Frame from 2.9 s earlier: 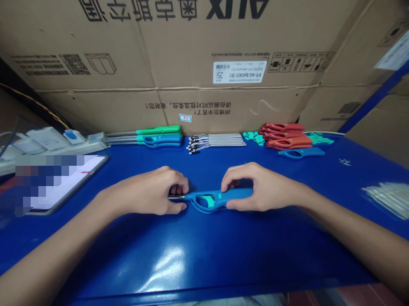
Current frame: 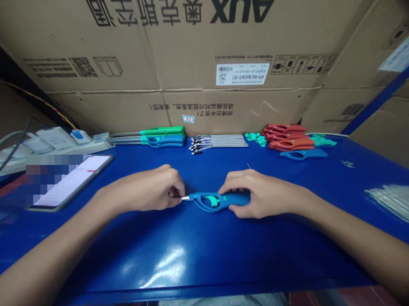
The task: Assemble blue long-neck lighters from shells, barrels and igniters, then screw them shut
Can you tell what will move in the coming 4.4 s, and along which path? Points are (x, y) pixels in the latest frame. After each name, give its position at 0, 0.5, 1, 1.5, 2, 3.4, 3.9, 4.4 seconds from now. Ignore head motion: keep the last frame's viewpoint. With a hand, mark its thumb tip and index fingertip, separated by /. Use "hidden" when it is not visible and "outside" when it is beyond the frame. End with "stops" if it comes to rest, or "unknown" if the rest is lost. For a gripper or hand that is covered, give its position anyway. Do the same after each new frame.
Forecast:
blue long-neck lighter: (216, 201) (215, 202) (214, 203) (214, 204) (214, 203) (200, 172) (207, 176) (213, 182)
right hand: (235, 209)/(219, 199) (232, 210)/(216, 203) (231, 211)/(219, 205) (228, 210)/(218, 203) (229, 211)/(220, 202) (225, 191)/(229, 194) (216, 218)/(203, 170) (219, 201)/(209, 189)

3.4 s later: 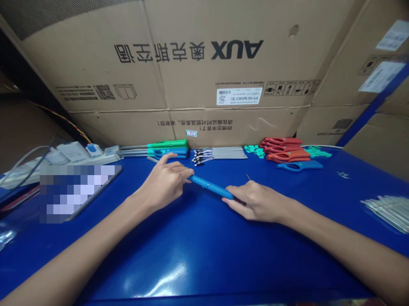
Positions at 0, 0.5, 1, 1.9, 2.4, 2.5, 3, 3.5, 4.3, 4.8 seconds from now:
blue long-neck lighter: (203, 183) (210, 187) (215, 193) (215, 193) (219, 188) (224, 174) (214, 161) (214, 162) (214, 190) (211, 191)
left hand: (184, 175)/(190, 180) (189, 175)/(200, 179) (203, 183)/(214, 183) (204, 181)/(210, 185) (203, 181)/(215, 173) (203, 182)/(218, 171) (201, 185)/(213, 176) (200, 185)/(212, 175) (197, 190)/(205, 187) (211, 199)/(199, 191)
right hand: (226, 201)/(230, 204) (219, 226)/(206, 182) (221, 210)/(211, 199) (221, 213)/(212, 201) (221, 205)/(214, 189) (224, 195)/(218, 180) (217, 180)/(213, 167) (215, 180)/(209, 166) (230, 196)/(230, 194) (236, 189)/(230, 186)

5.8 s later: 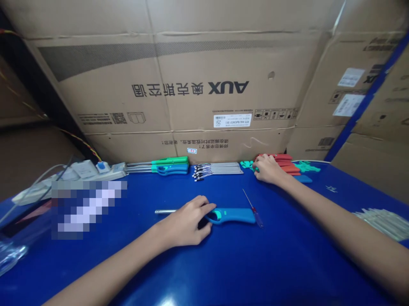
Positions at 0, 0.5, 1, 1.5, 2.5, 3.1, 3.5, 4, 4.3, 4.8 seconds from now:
blue long-neck lighter: (222, 215) (221, 223) (222, 223) (217, 221) (229, 187) (234, 189) (232, 194) (231, 197) (230, 201) (228, 206)
small green plastic collar: hidden (252, 167) (228, 200) (211, 209) (176, 167) (183, 173) (182, 175) (188, 185) (188, 189) (205, 200)
left hand: (210, 222)/(219, 206) (209, 231)/(220, 217) (214, 220)/(217, 207) (212, 212)/(216, 206) (175, 170)/(179, 164) (182, 178)/(188, 171) (184, 178)/(187, 173) (190, 187)/(193, 184) (189, 189)/(193, 190) (204, 199)/(209, 201)
right hand: (257, 170)/(255, 170) (246, 167)/(241, 165) (228, 202)/(221, 199) (222, 218)/(219, 207) (233, 195)/(227, 190) (233, 196)/(237, 195) (231, 199)/(235, 199) (230, 203)/(235, 204) (229, 206)/(236, 207) (224, 210)/(229, 214)

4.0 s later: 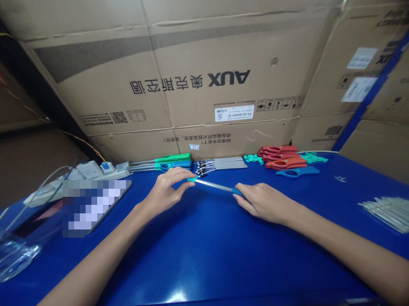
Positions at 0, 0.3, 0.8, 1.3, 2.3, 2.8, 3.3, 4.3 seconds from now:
blue long-neck lighter: (236, 191) (235, 195) (234, 200) (232, 201) (227, 203) (227, 207) (231, 211) (231, 213)
small green plastic collar: (192, 180) (192, 185) (210, 195) (212, 198) (216, 204) hidden hidden (220, 214)
left hand: (193, 183)/(196, 179) (193, 185)/(197, 186) (208, 194)/(214, 196) (210, 197)/(215, 195) (219, 208)/(221, 203) (223, 208)/(225, 217) (220, 211)/(227, 223) (219, 213)/(222, 217)
right hand: (235, 197)/(241, 198) (235, 201)/(241, 201) (230, 204)/(234, 209) (230, 207)/(233, 206) (232, 206)/(223, 199) (229, 211)/(222, 203) (228, 221)/(222, 206) (233, 215)/(224, 209)

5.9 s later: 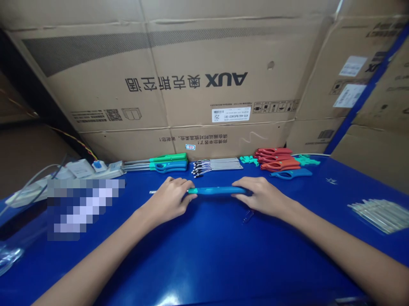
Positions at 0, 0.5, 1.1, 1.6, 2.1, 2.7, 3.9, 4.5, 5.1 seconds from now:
blue long-neck lighter: (211, 191) (210, 199) (211, 207) (212, 207) (211, 209) (210, 217) (209, 210) stops
left hand: (194, 194)/(192, 193) (208, 203)/(209, 198) (213, 209)/(216, 202) (217, 213)/(217, 203) (217, 216)/(216, 205) (217, 226)/(219, 212) (214, 218)/(217, 206) stops
right hand: (235, 193)/(231, 188) (229, 205)/(222, 183) (330, 164)/(330, 169) (328, 174)/(327, 174) (328, 159)/(328, 155) (231, 176)/(224, 174) (226, 207)/(218, 208) (227, 210)/(218, 210) (228, 210)/(218, 211)

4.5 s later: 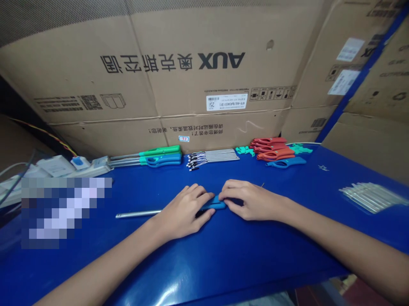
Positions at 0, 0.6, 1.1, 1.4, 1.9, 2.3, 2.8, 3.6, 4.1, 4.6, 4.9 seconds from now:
right hand: (227, 202)/(217, 203) (227, 203)/(217, 204) (228, 202)/(217, 204) (227, 200)/(218, 202) (224, 200)/(222, 204) (223, 203)/(228, 207) (232, 203)/(225, 205) (228, 203)/(226, 204) (225, 201)/(228, 204) stops

